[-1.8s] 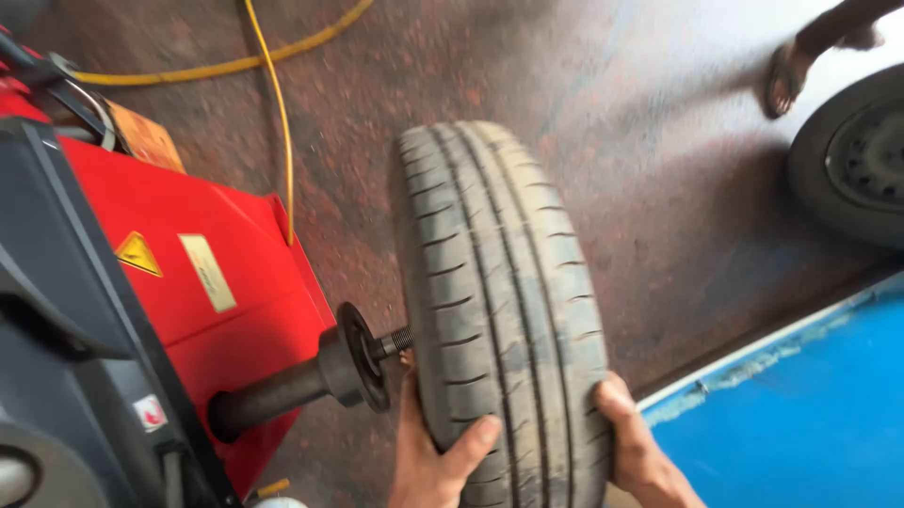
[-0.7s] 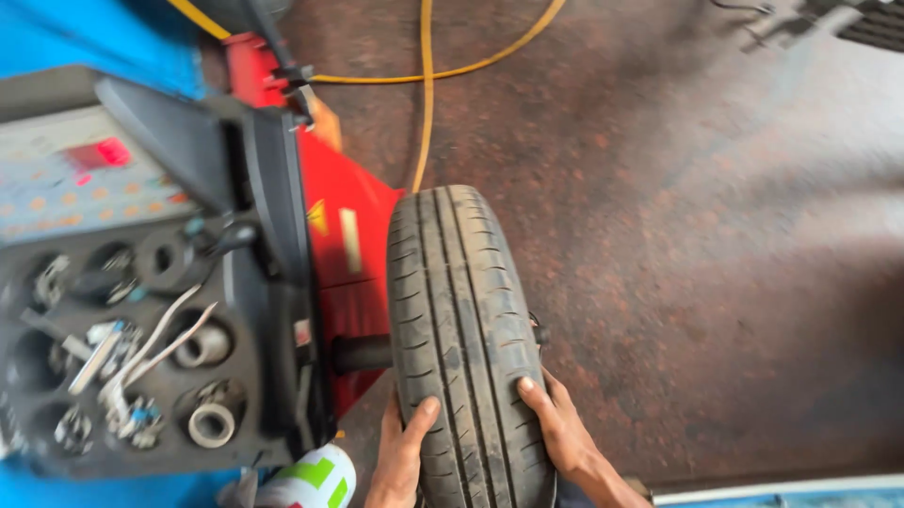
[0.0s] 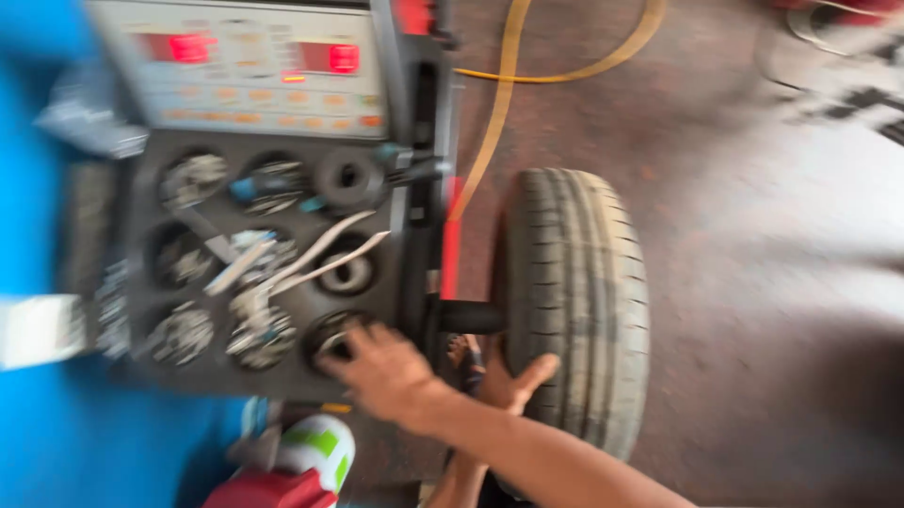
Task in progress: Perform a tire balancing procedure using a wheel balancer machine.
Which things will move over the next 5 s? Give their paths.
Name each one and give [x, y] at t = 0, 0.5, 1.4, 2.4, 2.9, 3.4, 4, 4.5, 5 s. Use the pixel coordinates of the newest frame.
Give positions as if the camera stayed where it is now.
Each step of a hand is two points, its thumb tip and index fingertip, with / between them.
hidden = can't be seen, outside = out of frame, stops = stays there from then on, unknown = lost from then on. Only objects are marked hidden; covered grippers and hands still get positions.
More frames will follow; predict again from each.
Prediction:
car wheel with tire: [572, 317] [559, 307] [546, 305] [546, 319] [552, 326] [558, 334] [565, 342] [547, 336] [535, 324]
metal centering cone: [335, 346] [440, 354] [631, 315] [594, 308] [575, 305] [575, 303] hidden hidden hidden
black quick-release wing nut: [349, 178] [349, 178] [349, 178] [349, 178] [349, 178] [349, 178] [349, 178] [330, 146] [687, 327]
left hand: [555, 363]/[521, 329] [511, 340]/[493, 324] [481, 323]/[485, 319] [479, 305]/[501, 305] unknown
right hand: [350, 391]/[319, 356] [438, 409]/[446, 312] [625, 317]/[631, 300] [595, 327]/[581, 310] [585, 327]/[578, 305] [580, 326]/[573, 302] [471, 230]/[458, 167] [426, 190]/[388, 115] [683, 361]/[697, 362]

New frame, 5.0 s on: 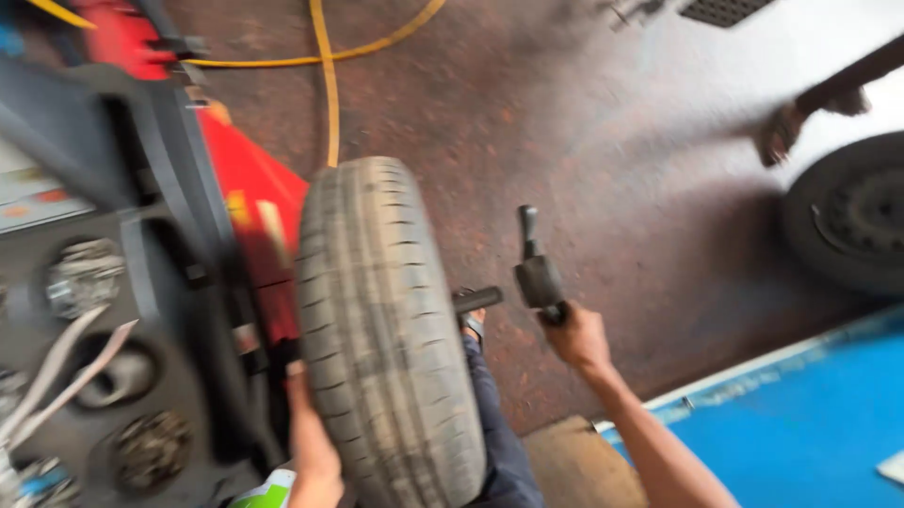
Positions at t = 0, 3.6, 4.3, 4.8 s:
car wheel with tire: [388, 336] hidden hidden [368, 339]
black quick-release wing nut: [537, 279] [440, 303] [424, 312] [438, 304]
right hand: [541, 314]/[553, 310] [445, 300]/[468, 307] [406, 233]/[420, 252] [432, 248]/[432, 279]

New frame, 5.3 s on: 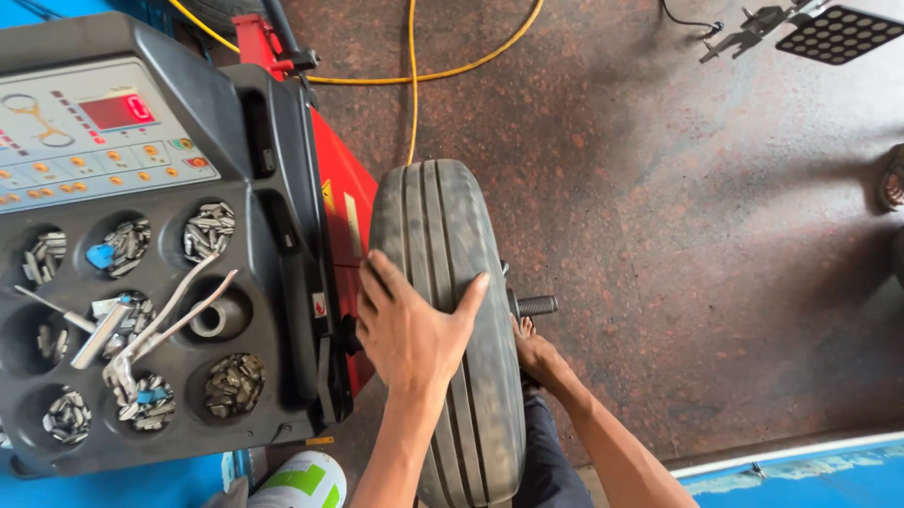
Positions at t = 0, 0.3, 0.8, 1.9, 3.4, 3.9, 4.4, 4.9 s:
car wheel with tire: [446, 332] [442, 318] [440, 308] [440, 327] [428, 366] [448, 361] [448, 361] [464, 351]
metal T-handle pick tool: [92, 330] [92, 330] [92, 330] [92, 330] [92, 330] [125, 315] [486, 436] [657, 342]
left hand: [482, 284]/[368, 259] [440, 310]/[372, 307] [463, 468]/[390, 423] [424, 427]/[375, 401] [147, 368]/[104, 349] [139, 329]/[124, 313] [494, 501]/[491, 461] [481, 403]/[402, 404]
right hand: [512, 338]/[519, 318] [522, 333]/[523, 317] [522, 326]/[520, 302] [512, 306]/[515, 284] [441, 340]/[470, 273] [535, 363]/[561, 311] [511, 477]/[475, 394] [639, 347]/[606, 328]

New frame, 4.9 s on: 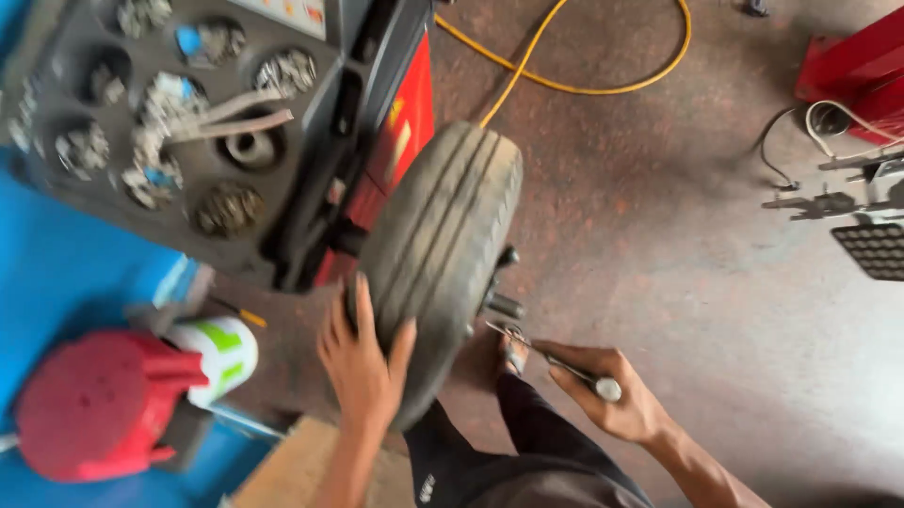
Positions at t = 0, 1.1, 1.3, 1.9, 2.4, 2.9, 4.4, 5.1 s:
car wheel with tire: [431, 275] [443, 258] [451, 254] [452, 269] [449, 254] [436, 266] [428, 275] [404, 286]
metal T-handle pick tool: [572, 370] [562, 257] [561, 265] [564, 303] [550, 289] [569, 295] [526, 327] [437, 261]
left hand: [416, 313]/[363, 268] [400, 294]/[372, 261] [407, 288]/[380, 255] [418, 273]/[395, 244] [420, 275]/[392, 248] [454, 221]/[406, 199] [429, 403]/[346, 364] [438, 363]/[315, 329]
right hand: [557, 363]/[544, 336] [553, 252]/[542, 231] [546, 257]/[534, 238] [549, 290]/[536, 266] [536, 279]/[524, 263] [549, 293]/[556, 263] [512, 319]/[513, 289] [432, 256]/[417, 238]

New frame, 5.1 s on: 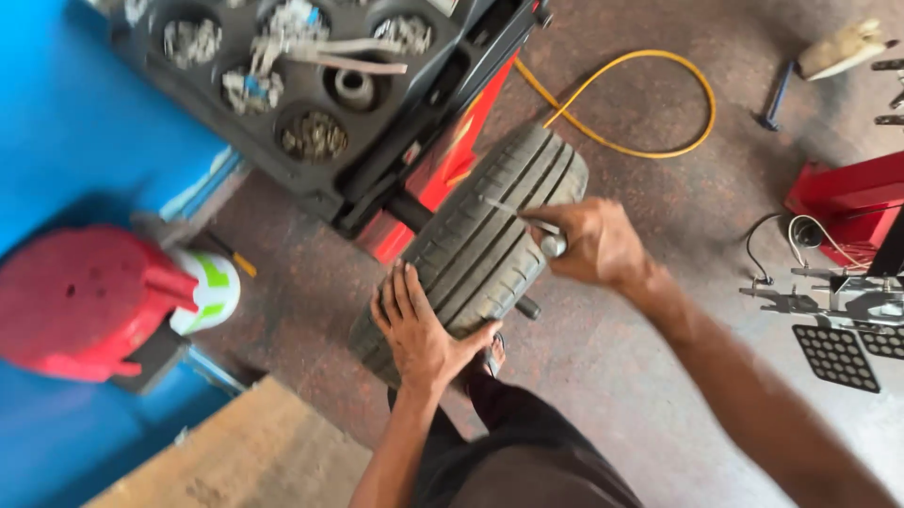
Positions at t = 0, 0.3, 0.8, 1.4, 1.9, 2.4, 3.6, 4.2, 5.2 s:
car wheel with tire: [473, 254] [476, 258] [471, 256] [492, 256] [474, 261] [487, 246] [504, 237] [483, 242] [470, 248]
metal T-handle pick tool: [537, 230] [555, 236] [575, 258] [571, 318] [590, 292] [606, 274] [605, 280] [578, 267] [591, 299]
left hand: [497, 323]/[404, 266] [503, 331]/[409, 272] [534, 288]/[444, 222] [444, 336]/[408, 252] [435, 326]/[396, 257] [521, 281]/[457, 215] [524, 306]/[433, 256] [493, 332]/[410, 284] [511, 304]/[421, 259]
right hand: [534, 226]/[524, 208] [550, 230]/[531, 221] [563, 249]/[563, 230] [558, 307]/[565, 291] [580, 286]/[585, 270] [590, 269]/[585, 255] [590, 272]/[590, 244] [565, 261]/[564, 235] [573, 285]/[562, 269]

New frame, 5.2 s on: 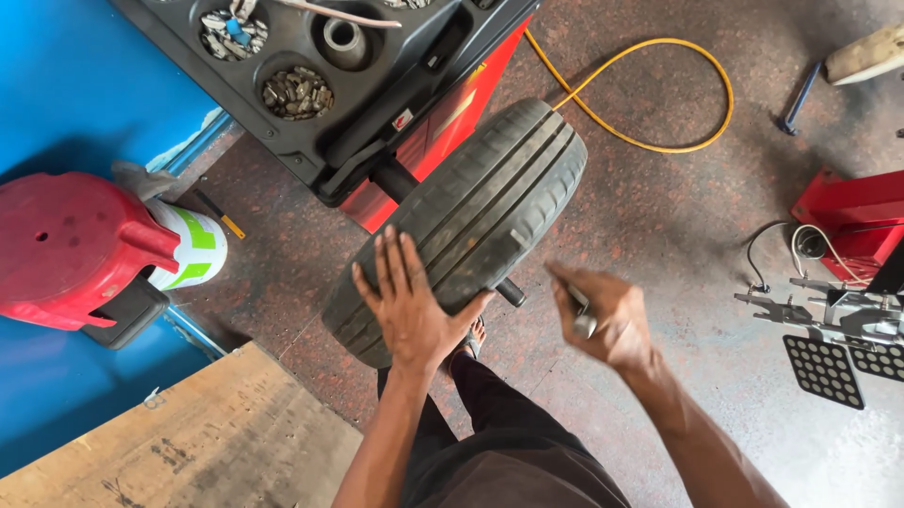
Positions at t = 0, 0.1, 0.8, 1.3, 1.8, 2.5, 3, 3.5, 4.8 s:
car wheel with tire: [456, 233] [454, 231] [459, 235] [460, 233] [441, 249] [351, 47] [353, 37] stops
metal T-handle pick tool: [576, 303] [580, 275] [581, 258] [547, 305] [565, 223] [252, 2] outside stops
wheel weight pliers: [304, 7] [304, 7] [304, 7] [304, 7] [304, 7] [304, 7] outside [332, 176] [319, 235]
left hand: [490, 298]/[397, 238] [487, 299]/[400, 236] [470, 320]/[392, 254] [471, 317]/[392, 253] [464, 305]/[394, 239] [404, 249]/[401, 187] [307, 183]/[310, 197] [328, 164]/[329, 182] [343, 236]/[337, 251]
right hand: [559, 286]/[549, 267] [567, 268]/[561, 248] [567, 254]/[559, 237] [537, 294]/[525, 281] [555, 224]/[582, 191] [285, 63]/[308, 14] [382, 21]/outside [269, 220]/[272, 199] [254, 227]/[282, 216]

